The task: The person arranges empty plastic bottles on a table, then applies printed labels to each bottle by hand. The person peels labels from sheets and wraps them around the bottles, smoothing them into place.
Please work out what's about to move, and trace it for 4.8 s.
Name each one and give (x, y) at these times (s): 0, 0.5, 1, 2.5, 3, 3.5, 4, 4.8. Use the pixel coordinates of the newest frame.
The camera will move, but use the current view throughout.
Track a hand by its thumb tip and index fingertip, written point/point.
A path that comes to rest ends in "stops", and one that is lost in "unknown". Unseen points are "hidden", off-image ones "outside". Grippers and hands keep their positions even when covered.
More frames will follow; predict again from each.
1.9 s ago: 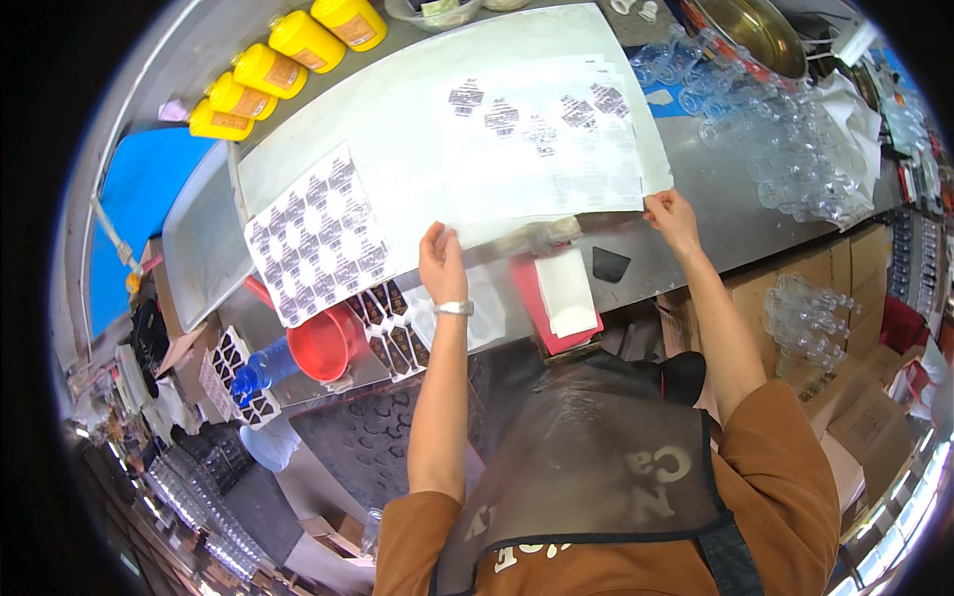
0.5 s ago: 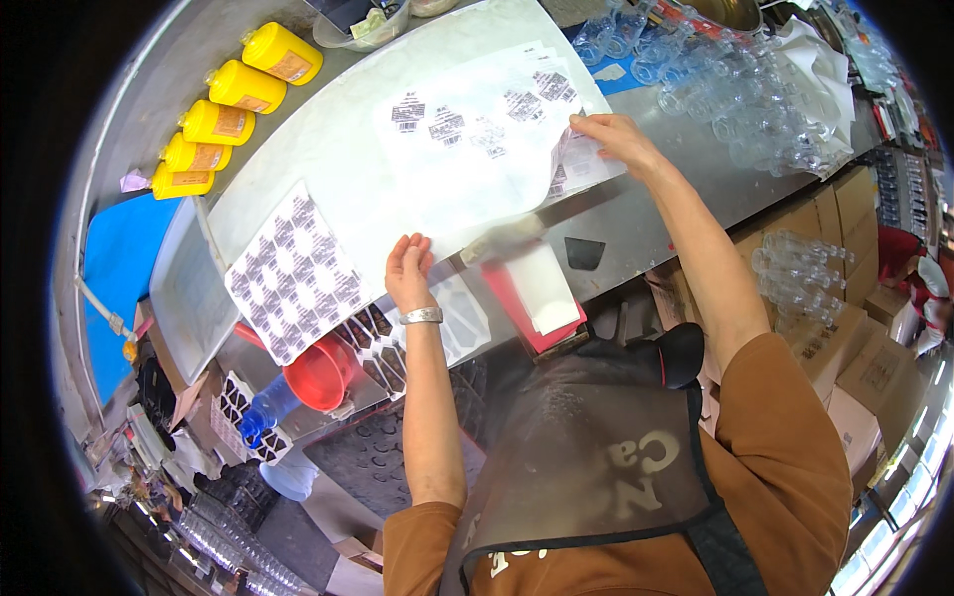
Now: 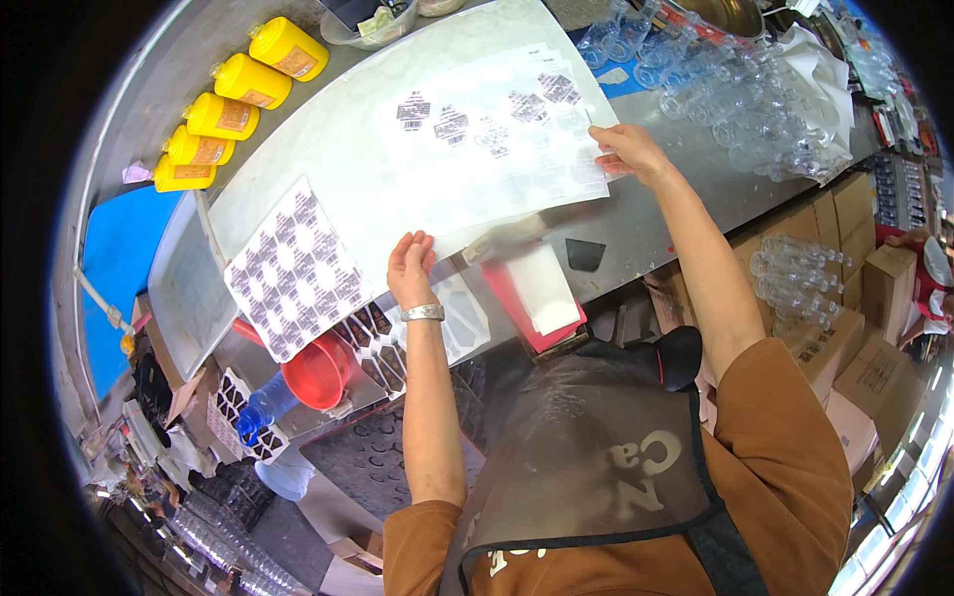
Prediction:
white sheet with five printed labels: (492, 142) (493, 140) (484, 135) (297, 286) (300, 285) (298, 287) (298, 285) (305, 284)
left hand: (415, 243)/(410, 233) (418, 243)/(413, 233) (412, 248)/(417, 243) (272, 327)/(253, 320) (352, 293)/(316, 285) (342, 272)/(323, 252) (352, 294)/(331, 272) (300, 287)/(274, 284)
right hand: (590, 128)/(597, 144) (577, 133)/(586, 140) (546, 99)/(536, 99) (364, 252)/(369, 238) (352, 252)/(334, 233) (367, 295)/(347, 271) (366, 282)/(346, 262) (341, 262)/(324, 240)

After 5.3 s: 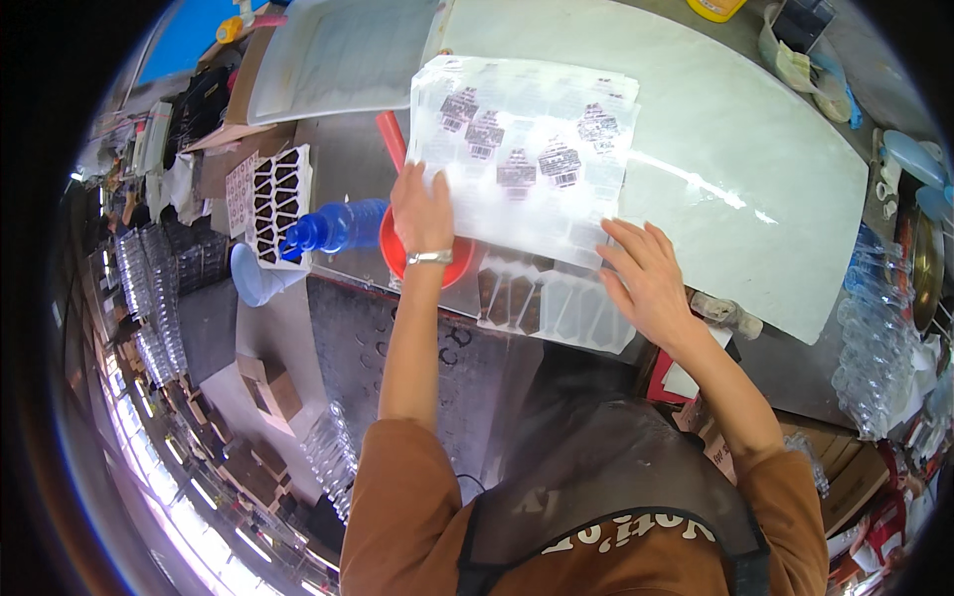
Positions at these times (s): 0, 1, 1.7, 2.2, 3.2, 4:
white sheet with five printed labels: (519, 158) (517, 147) (569, 160) stops
bunch of clear bottles: hidden hidden hidden hidden (815, 468) (816, 489)
left hand: (447, 179)/(422, 165) (522, 178)/(482, 147) (635, 237)/(621, 193) (732, 274)/(739, 239) (823, 469)/(836, 463) (816, 474)/(822, 471)
right hand: (610, 274)/(605, 252) (649, 361)/(649, 351) (718, 425)/(721, 430) (725, 494)/(736, 498) (828, 470)/(830, 467) (819, 479)/(823, 474)

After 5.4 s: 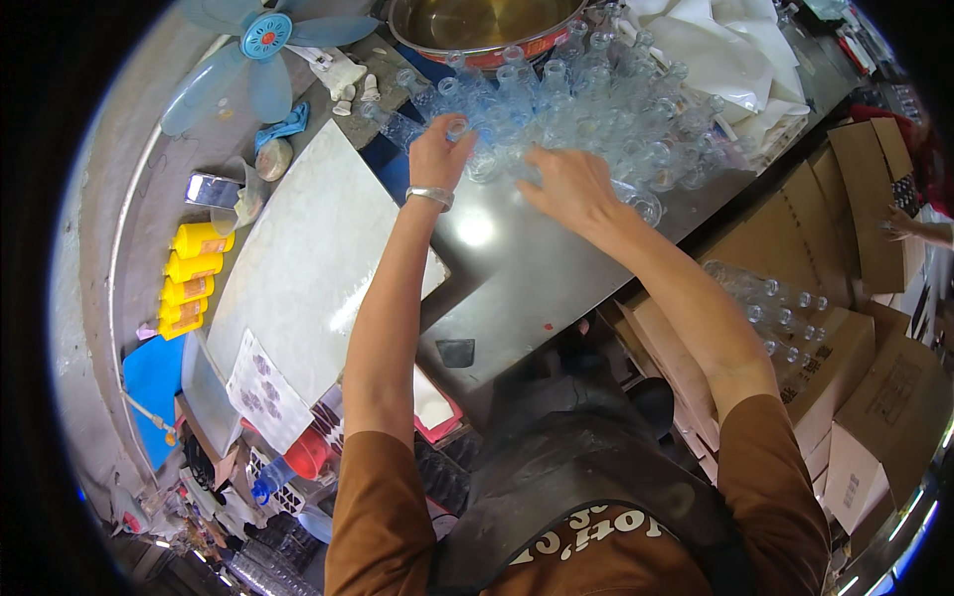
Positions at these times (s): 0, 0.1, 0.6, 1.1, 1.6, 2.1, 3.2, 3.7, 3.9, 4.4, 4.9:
bunch of clear bottles: (574, 179) (569, 176) (534, 166) (614, 201) hidden hidden hidden hidden hidden hidden hidden
clear bottle: (471, 149) (473, 150) (466, 149) (471, 167) (517, 166) (517, 166) hidden hidden hidden hidden hidden
bunch of clear bottles: hidden hidden hidden (770, 340) (755, 342) (756, 356) (613, 200) (612, 229) (587, 221) hidden hidden
bunch of clear bottles: hidden hidden hidden (750, 284) (750, 284) (751, 281) (550, 210) (477, 222) (476, 195) stops
pair of clear bottles: hidden hidden hidden hidden hidden hidden hidden hidden hidden (812, 344) (795, 367)
left hand: (475, 135)/(463, 122) (479, 134)/(465, 121) (470, 142)/(445, 122) (454, 145)/(415, 133) (449, 177)/(429, 163) (741, 312)/(759, 283) (568, 209)/(548, 191) (477, 184)/(467, 176) (467, 167)/(459, 161) (448, 175)/(432, 157) (801, 305)/(810, 276)
right hand: (523, 184)/(536, 168) (516, 181)/(531, 164) (523, 150)/(533, 136) (608, 206)/(621, 173) (757, 342)/(775, 335) (771, 335)/(783, 328) (622, 197)/(622, 178) (597, 196)/(603, 193) (565, 203)/(570, 197) (712, 298)/(727, 287) (793, 368)/(800, 367)

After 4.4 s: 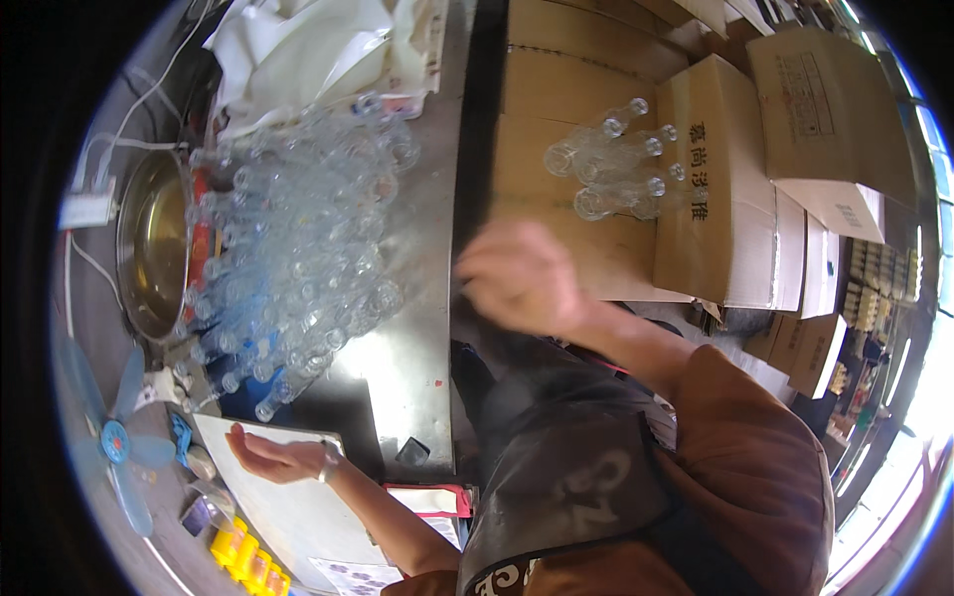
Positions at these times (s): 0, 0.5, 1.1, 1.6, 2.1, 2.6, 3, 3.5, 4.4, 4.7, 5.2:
pair of clear bottles: (644, 194) (676, 188) (668, 194) (523, 223) (367, 278) (352, 350) (380, 314) hidden hidden hidden hidden
pair of clear bottles: (614, 198) (614, 198) (578, 235) (478, 320) (345, 397) (348, 430) (357, 355) (337, 379) (355, 366) (364, 371) (364, 371)
bunch of three clear bottles: (604, 146) (604, 146) (604, 146) (604, 146) (604, 146) (604, 146) (604, 146) (616, 144) (630, 155) (622, 156) (537, 172)
left hand: (247, 429)/(235, 421) (614, 139)/(594, 103) (648, 218)/(651, 185) (498, 338)/(480, 316) (337, 391)/(316, 390) (329, 411)/(303, 416) (342, 376)/(332, 373) (330, 389)/(309, 385) (344, 404)/(314, 400) (355, 417)/(322, 416) (381, 426)/(340, 430)
right hand: (483, 281)/(479, 265) (679, 184)/(685, 175) (656, 185)/(658, 165) (547, 224)/(538, 203) (369, 264)/(357, 247) (360, 306)/(363, 304) (409, 310)/(403, 294) (627, 138)/(632, 127) (628, 113)/(634, 89) (623, 114)/(630, 100) (526, 156)/(520, 128)

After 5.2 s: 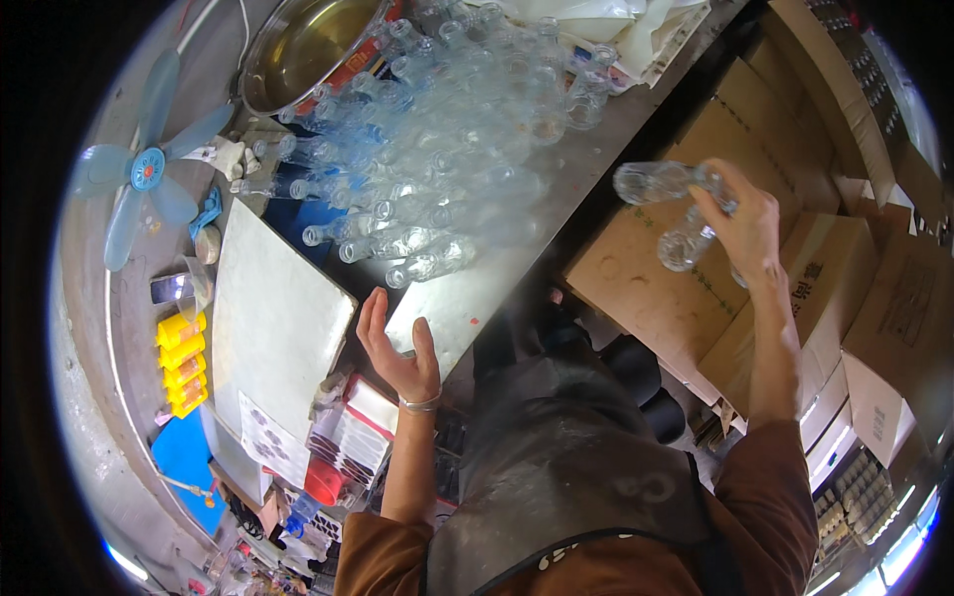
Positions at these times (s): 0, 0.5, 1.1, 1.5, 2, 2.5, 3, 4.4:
bunch of three clear bottles: (686, 209) (599, 171) (623, 179) (534, 292) (492, 268) (442, 319) (415, 291) (419, 281)
left hand: (416, 318)/(378, 295) (419, 336)/(395, 316) (441, 331)/(425, 308) (491, 330)/(467, 296) (509, 303)/(474, 263) (445, 332)/(425, 296) (426, 312)/(404, 283) (372, 433)/(370, 424)
right hand: (696, 189)/(705, 165) (568, 143)/(575, 111) (585, 139)/(603, 111) (513, 287)/(519, 274) (455, 273)/(460, 247) (374, 359)/(385, 353) (348, 380)/(352, 372) (548, 388)/(551, 381)

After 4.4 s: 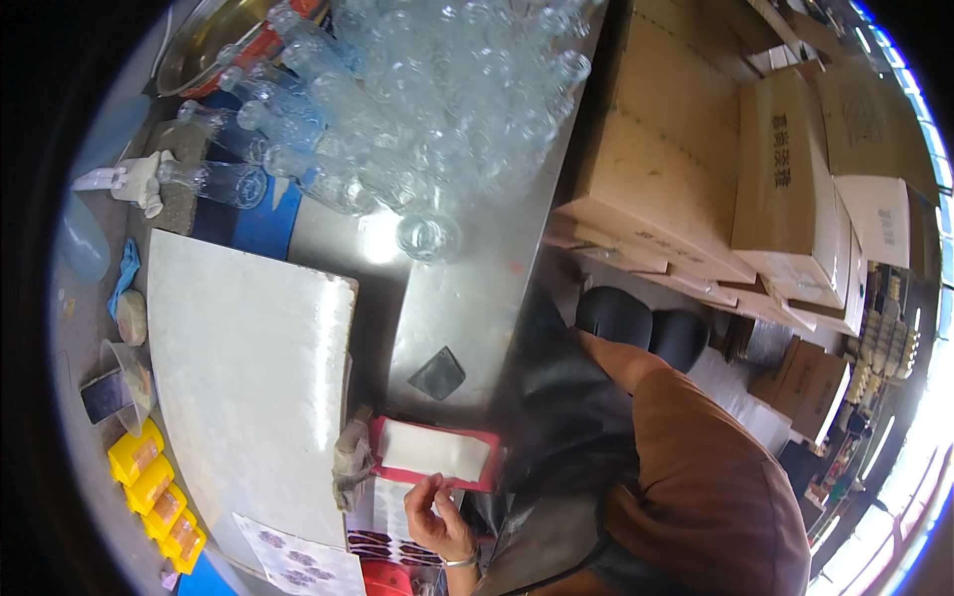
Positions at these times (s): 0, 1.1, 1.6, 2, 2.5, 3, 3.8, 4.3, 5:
small black squeegee: (438, 374) (438, 374) (438, 374) (438, 374) (438, 374) (438, 374) (438, 374) (429, 379) (453, 415)
left hand: (436, 490)/(428, 478) (478, 487)/(461, 479) (480, 498)/(469, 491) (492, 497)/(479, 491) (470, 514)/(459, 507) (467, 511)/(455, 505) (439, 511)/(423, 506) (431, 484)/(402, 490) (436, 449)/(391, 462)
right hand: (584, 359)/(581, 351) (607, 329)/(610, 331) (593, 302)/(597, 303) (520, 366)/(505, 352) (470, 569)/outside outside (446, 337)/(432, 326) (442, 380)/(418, 375) (423, 421)/(414, 403)

